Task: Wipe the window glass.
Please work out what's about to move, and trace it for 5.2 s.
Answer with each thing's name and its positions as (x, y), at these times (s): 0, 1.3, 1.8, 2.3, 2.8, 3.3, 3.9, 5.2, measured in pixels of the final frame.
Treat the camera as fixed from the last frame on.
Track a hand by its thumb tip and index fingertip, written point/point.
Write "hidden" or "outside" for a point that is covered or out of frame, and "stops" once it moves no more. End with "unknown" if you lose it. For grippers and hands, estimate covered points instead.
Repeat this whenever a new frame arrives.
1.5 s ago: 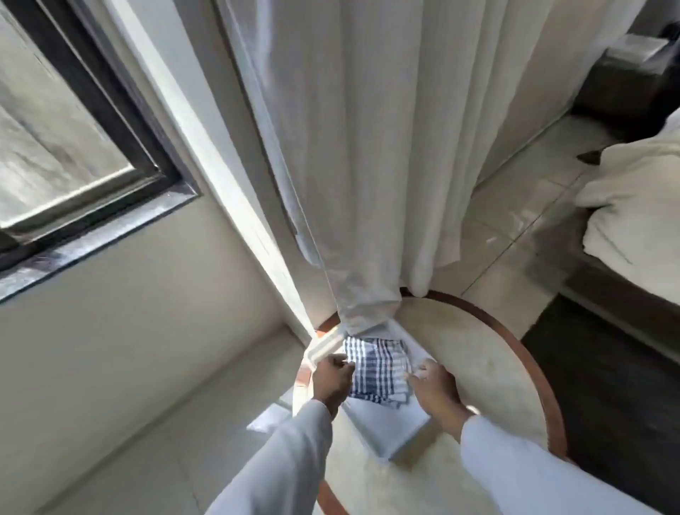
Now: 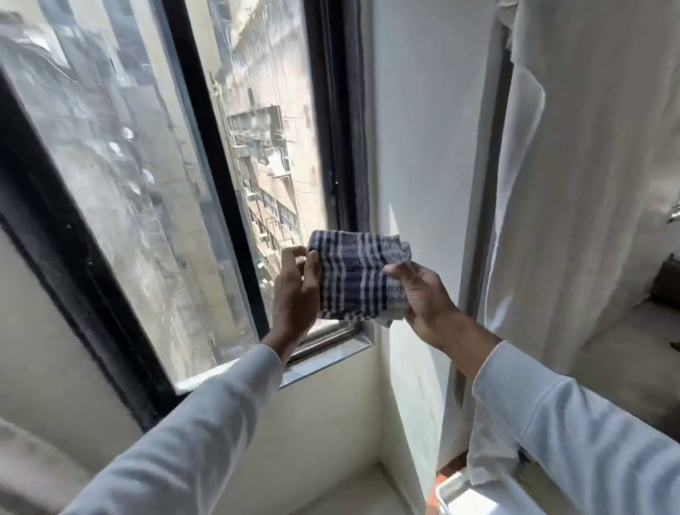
blue and white checkered cloth: (359, 276) (155, 130) (165, 181) (115, 158) (158, 162) (215, 234) (253, 150) (278, 133)
left hand: (310, 254)/(310, 258) (26, 98)/outside (24, 97)/outside (27, 99)/outside (30, 103)/outside (191, 101)/(168, 55) (212, 86)/(196, 49) (213, 89)/(196, 50)
right hand: (383, 270)/(381, 270) (135, 159)/(116, 126) (141, 208)/(123, 172) (108, 180)/(77, 147) (135, 193)/(118, 154) (241, 216)/(231, 216) (241, 172)/(226, 150) (266, 142)/(269, 114)

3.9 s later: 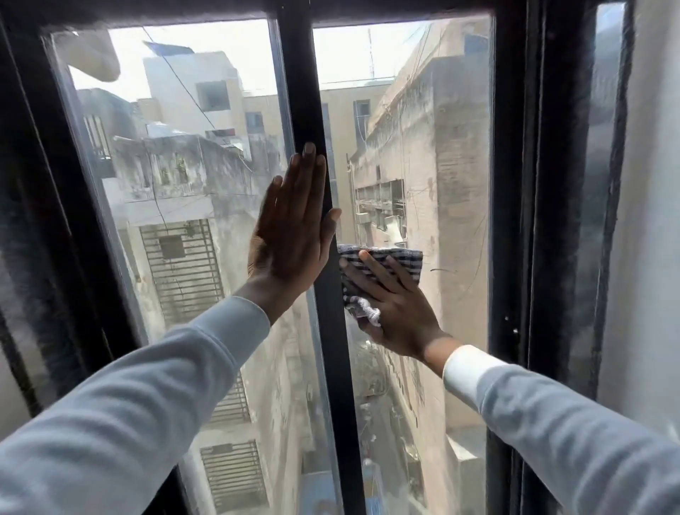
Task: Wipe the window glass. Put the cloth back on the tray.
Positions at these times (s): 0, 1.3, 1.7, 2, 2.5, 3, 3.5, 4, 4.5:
blue and white checkered cloth: (379, 278) (422, 258) (410, 231) (384, 283) (438, 295) (494, 354) outside hidden outside
left hand: (331, 204)/(315, 154) (332, 206)/(316, 155) (332, 205)/(316, 154) (330, 205)/(314, 154) (333, 210)/(314, 159) (418, 263)/(465, 318) outside unknown
right hand: (357, 310)/(341, 278) (401, 271)/(410, 230) (389, 252)/(391, 212) (362, 317)/(341, 280) (429, 297)/(428, 282) (552, 287)/(495, 300) outside unknown

